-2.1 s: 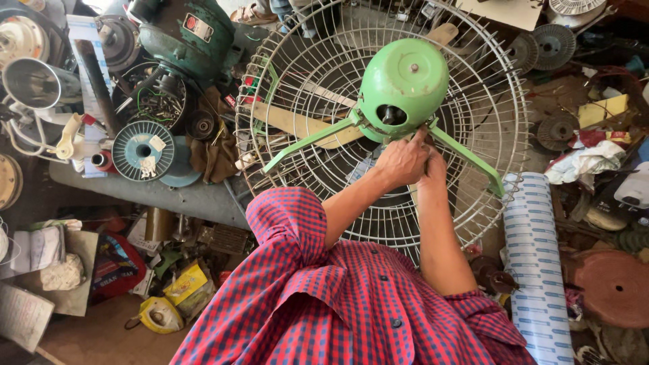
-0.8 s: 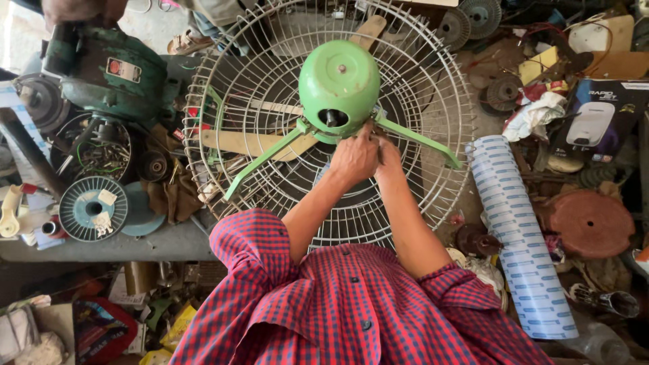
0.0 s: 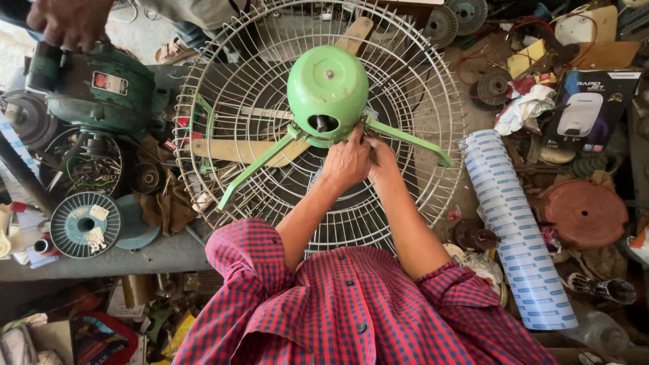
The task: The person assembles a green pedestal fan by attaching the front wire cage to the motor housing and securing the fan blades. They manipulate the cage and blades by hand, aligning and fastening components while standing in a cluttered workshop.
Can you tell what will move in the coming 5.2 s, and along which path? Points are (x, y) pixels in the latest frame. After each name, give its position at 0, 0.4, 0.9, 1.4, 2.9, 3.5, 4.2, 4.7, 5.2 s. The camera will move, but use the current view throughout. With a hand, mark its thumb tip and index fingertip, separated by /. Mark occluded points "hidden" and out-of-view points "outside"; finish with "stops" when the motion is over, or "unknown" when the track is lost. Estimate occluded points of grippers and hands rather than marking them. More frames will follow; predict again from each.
left hand: (364, 156)/(362, 146) (362, 157)/(362, 151) (358, 168)/(355, 160) (356, 186)/(357, 178) (354, 194)/(356, 183) (354, 194)/(355, 182) (365, 181)/(357, 177) stops
right hand: (366, 138)/(361, 135) (377, 142)/(371, 136) (371, 114)/(371, 107) (371, 108)/(371, 106) (375, 106)/(373, 107) (497, 221)/(504, 222) (532, 277)/(527, 275) (534, 251)/(526, 250) (546, 177)/(539, 178)

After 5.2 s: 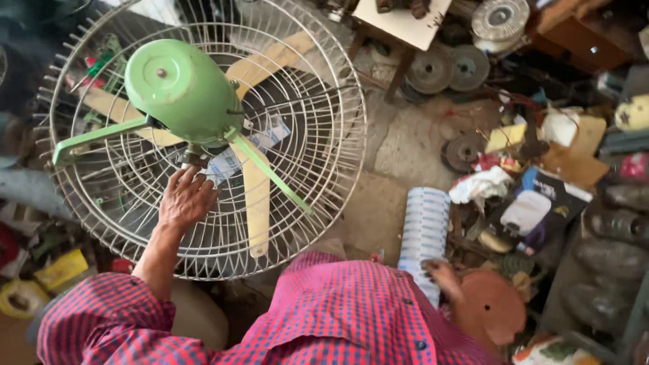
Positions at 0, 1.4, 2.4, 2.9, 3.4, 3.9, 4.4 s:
green fan with wire cage: (196, 114) (196, 114) (209, 111) (211, 120) (216, 130) (209, 115) (217, 128)
left hand: (216, 192)/(209, 186) (323, 164)/(293, 170) (334, 195)/(329, 231) (331, 210)/(326, 245) (328, 220)/(323, 249) (318, 162)/(294, 188) (314, 67)/(289, 75)
right hand: (426, 260)/(423, 258) (441, 92)/(436, 94) outside/(283, 13) (296, 8)/(297, 21) (309, 22)/(312, 33) outside (287, 53)/(283, 60)

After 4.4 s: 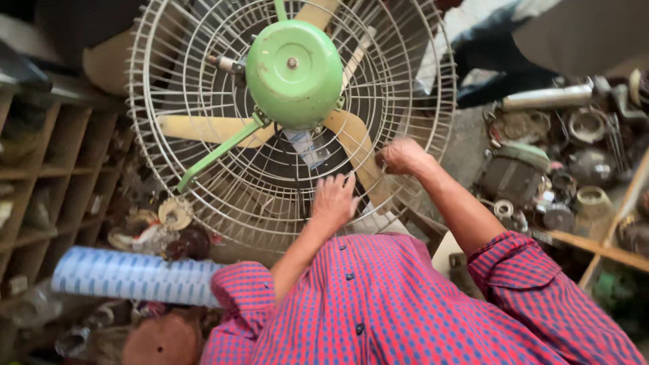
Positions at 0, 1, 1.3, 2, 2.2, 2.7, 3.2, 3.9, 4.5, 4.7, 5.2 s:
green metal bracket arm: outside outside outside outside outside outside outside outside outside outside (441, 5)
left hand: (359, 200)/(352, 173) (392, 205)/(381, 182) (385, 205)/(382, 189) (387, 202)/(376, 195) (386, 201)/(375, 195) (389, 204)/(376, 198) (387, 206)/(370, 204) (385, 214)/(365, 210) (384, 219)/(365, 216) (384, 217)/(365, 213) (384, 216)/(364, 210)
right hand: (387, 167)/(381, 162) (410, 186)/(400, 178) (408, 187)/(402, 178) (409, 189)/(398, 178) (407, 184)/(396, 167) (444, 117)/(442, 105) (457, 3)/outside outside outside outside (474, 45)/(465, 40)

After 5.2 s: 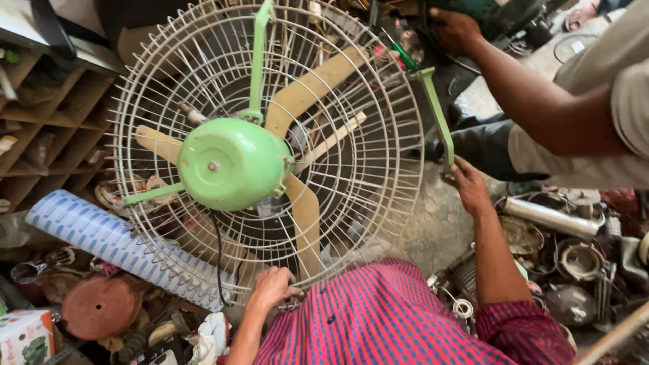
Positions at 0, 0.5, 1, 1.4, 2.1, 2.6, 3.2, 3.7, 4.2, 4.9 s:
green metal bracket arm: (439, 115) (432, 164) (371, 192) (365, 215) (362, 215) (358, 212) (339, 217) (332, 211) (333, 207) (328, 208)
left hand: (302, 295)/(290, 280) (307, 284)/(301, 265) (311, 279)/(302, 264) (308, 277)/(307, 258) (319, 264)/(324, 234) (334, 256)/(344, 241) stops
right hand: (453, 166)/(449, 157) (433, 230)/(425, 209) (352, 258)/(352, 238) (343, 270)/(339, 253) (337, 268)/(337, 252) (340, 268)/(338, 255) (332, 275)/(334, 260) (332, 271)/(336, 251) stops

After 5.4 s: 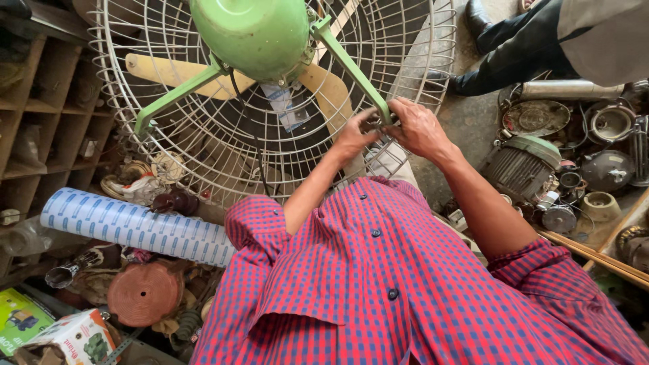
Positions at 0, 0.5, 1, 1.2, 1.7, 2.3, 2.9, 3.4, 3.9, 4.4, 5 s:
green metal bracket arm: (353, 69) (358, 63) (360, 57) (360, 55) (362, 59) (364, 84) (356, 81) stops
left hand: (382, 134)/(381, 108) (364, 70)/(368, 55) (373, 66)/(373, 56) (374, 63)/(373, 55) (384, 96)/(380, 75) (369, 89)/(367, 75) (360, 85)/(355, 70) (356, 82)/(353, 67) (341, 71)/(328, 53) (342, 71)/(327, 52) (341, 78)/(329, 55)
right hand: (386, 130)/(389, 111) (395, 117)/(397, 95) (399, 108)/(399, 90) (400, 107)/(399, 87) (405, 104)/(407, 90) (396, 117)/(405, 101) (395, 110)/(399, 96) (393, 107)/(392, 90) (392, 108)/(390, 87) (408, 84)/(396, 79) (403, 109)/(403, 96)

